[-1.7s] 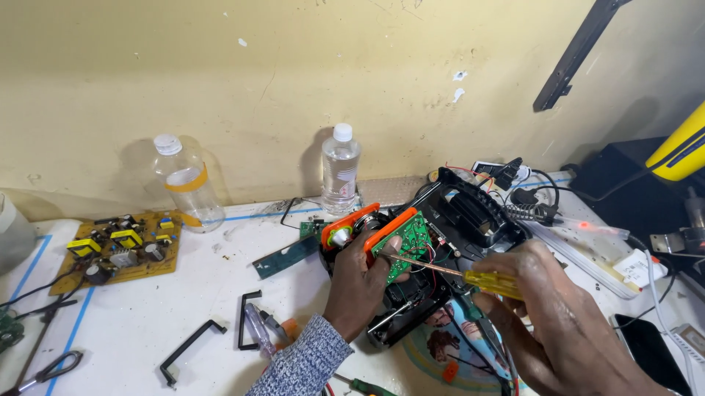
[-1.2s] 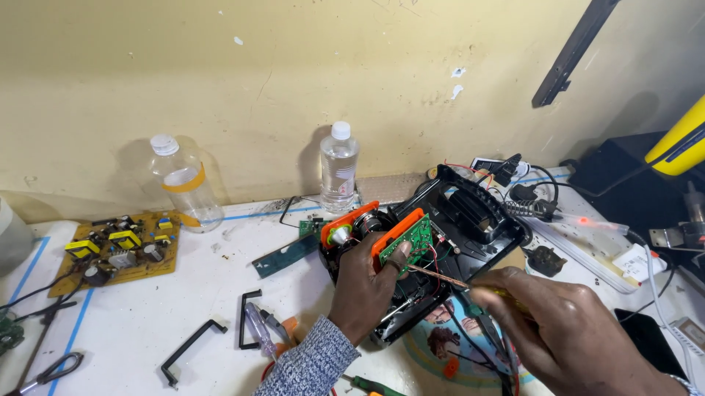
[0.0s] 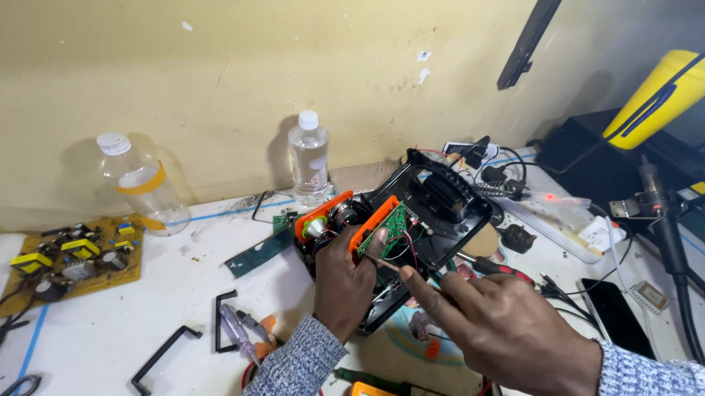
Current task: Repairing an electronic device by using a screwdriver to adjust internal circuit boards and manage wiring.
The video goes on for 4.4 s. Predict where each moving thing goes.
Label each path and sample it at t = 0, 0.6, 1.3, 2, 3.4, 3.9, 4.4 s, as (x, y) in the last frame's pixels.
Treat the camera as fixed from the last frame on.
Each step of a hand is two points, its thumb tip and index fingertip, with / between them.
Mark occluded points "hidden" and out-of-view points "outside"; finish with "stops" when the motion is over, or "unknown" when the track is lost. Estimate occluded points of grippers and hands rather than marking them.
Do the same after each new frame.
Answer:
yellow-handled screwdriver: (401, 272) (406, 268) (407, 268) (409, 270) (439, 281) (422, 286) (404, 272)
left hand: (383, 233)/(384, 245) (383, 234)/(376, 257) (389, 236)/(375, 256) (386, 234)/(383, 244) (386, 235)/(381, 230) (381, 231)/(379, 244) (389, 238)/(387, 236)
right hand: (469, 309)/(409, 273) (448, 303)/(412, 270) (453, 294)/(412, 268) (456, 300)/(413, 265) (436, 295)/(417, 275) (425, 289)/(400, 279) (447, 309)/(414, 273)

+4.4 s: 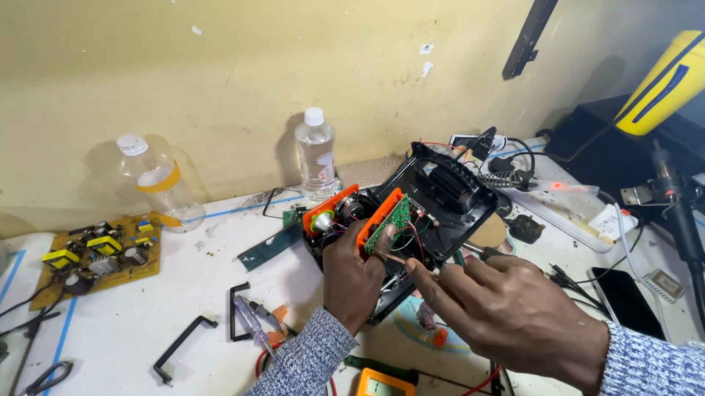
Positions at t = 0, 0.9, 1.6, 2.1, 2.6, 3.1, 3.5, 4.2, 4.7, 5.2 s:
yellow-handled screwdriver: (407, 263) (433, 273) (462, 265) (448, 304) (463, 265) (432, 207) (421, 207) (426, 199) stops
green circuit board with orange panel: (386, 222) (389, 222) (387, 222) (381, 226) (375, 224) (373, 224) (374, 238) (378, 232) stops
left hand: (391, 230)/(390, 229) (394, 231)/(389, 222) (393, 223)/(378, 205) (391, 219)/(371, 206) (380, 226)/(376, 214) (382, 216)/(376, 203) (396, 208)/(388, 207) (405, 213)/(402, 205) (395, 197)/(405, 197) (397, 198)/(407, 192)
right hand: (450, 298)/(416, 264) (441, 277)/(412, 268) (455, 277)/(443, 279) (445, 315)/(442, 311) (453, 287)/(449, 286) (408, 216)/(407, 215) (401, 225)/(399, 222) (410, 213)/(411, 213) stops

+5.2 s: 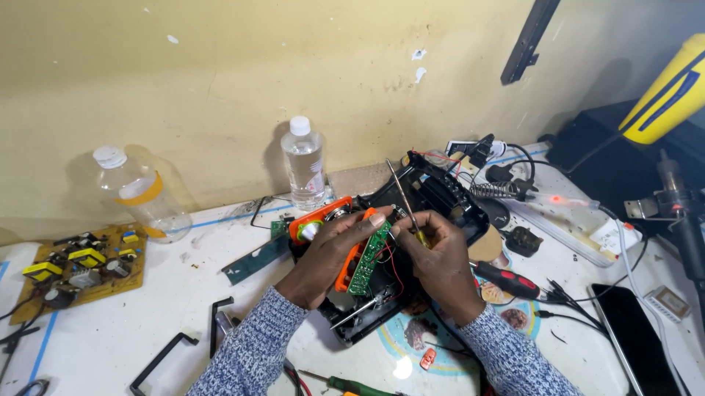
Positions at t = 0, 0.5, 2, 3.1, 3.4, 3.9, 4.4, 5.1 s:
yellow-handled screwdriver: (412, 218) (406, 216) (394, 221) (449, 257) stops
left hand: (379, 216)/(393, 207) (387, 221)/(399, 209) (384, 221)/(397, 215) (374, 222)/(378, 223) (370, 220)/(381, 214) (370, 220)/(385, 218) (373, 218)/(387, 214) (372, 215)/(392, 215)
right hand: (394, 229)/(397, 225) (399, 224)/(397, 234) (397, 230)/(393, 242) (458, 269)/(453, 257) (457, 266)/(451, 255) (450, 266)/(444, 256) (462, 270)/(446, 257) (464, 271)/(453, 258)

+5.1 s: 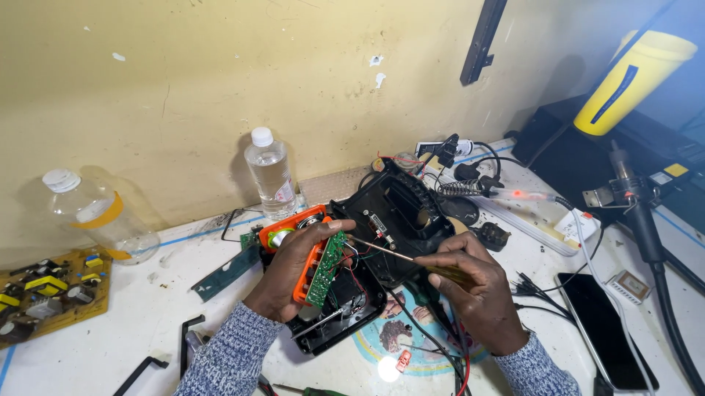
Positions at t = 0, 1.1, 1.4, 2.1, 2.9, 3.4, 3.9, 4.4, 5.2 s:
left hand: (335, 223)/(357, 222) (334, 221)/(355, 221) (333, 222)/(355, 220) (334, 225)/(357, 224) (332, 218)/(356, 226) (333, 261)/(331, 280) (334, 264)/(330, 279) (342, 250)/(355, 236) (344, 232)/(351, 245)
right hand: (430, 273)/(420, 259) (432, 273)/(421, 259) (432, 273)/(426, 262) (435, 262)/(428, 251) (444, 260)/(432, 253) (446, 258)/(435, 255) (442, 266)/(433, 264) (448, 261)/(437, 258) (450, 239)/(440, 245)

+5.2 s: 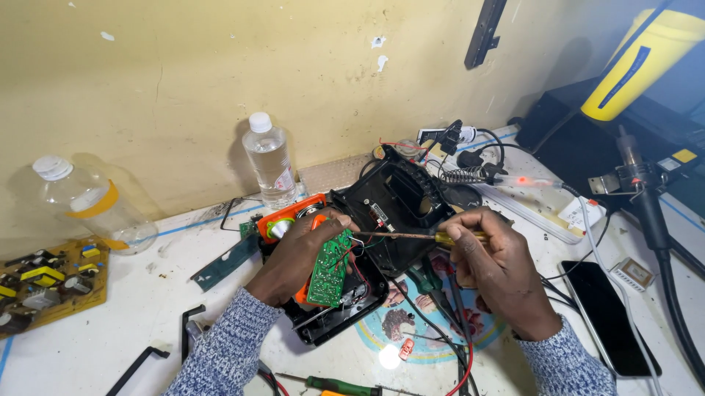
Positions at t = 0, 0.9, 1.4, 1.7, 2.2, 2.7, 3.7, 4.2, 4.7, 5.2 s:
yellow-handled screwdriver: (426, 236) (423, 222) (416, 218) (409, 207) (410, 207) (413, 214) (413, 217) (408, 214) (403, 212) (411, 227)
left hand: (346, 219)/(354, 233) (340, 220)/(349, 224) (333, 225)/(348, 221) (332, 219)/(346, 233) (328, 218)/(348, 234) (348, 245)/(356, 229) (348, 240)/(355, 230) (346, 240)/(355, 229) (344, 243)/(353, 230) (351, 238)/(354, 227)
right hand: (455, 226)/(444, 232) (438, 228)/(431, 208) (427, 200)/(423, 214) (430, 203)/(420, 201) (428, 197)/(423, 201) (432, 215)/(423, 208) (432, 219)/(424, 206) (418, 204)/(423, 211) (425, 218)/(414, 206) (425, 234)/(423, 224)

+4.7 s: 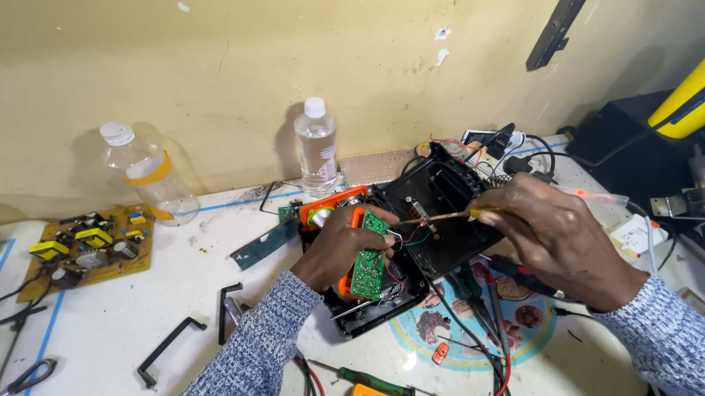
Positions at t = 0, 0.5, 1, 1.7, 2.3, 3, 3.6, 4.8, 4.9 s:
yellow-handled screwdriver: (460, 213) (462, 230) (430, 224) (425, 227) (441, 218) (442, 221) (437, 219) (432, 330) (429, 327)
green circuit board with orange panel: (367, 254) (367, 255) (367, 254) (367, 256) (367, 255) (370, 255) (369, 253) (375, 238) (373, 236)
left hand: (391, 238)/(399, 226) (400, 235)/(400, 223) (389, 236)/(398, 222) (388, 237)/(399, 223) (388, 238)/(397, 224) (388, 236)/(401, 221) (389, 235)/(401, 220) (385, 207)/(398, 196) (383, 203)/(411, 199)
right hand: (485, 222)/(473, 208) (477, 239)/(476, 228) (465, 225)/(428, 223) (474, 236)/(425, 225) (470, 224)/(429, 212) (477, 229)/(432, 219) (475, 219)/(441, 209) (439, 349)/(431, 323) (437, 345)/(427, 318)

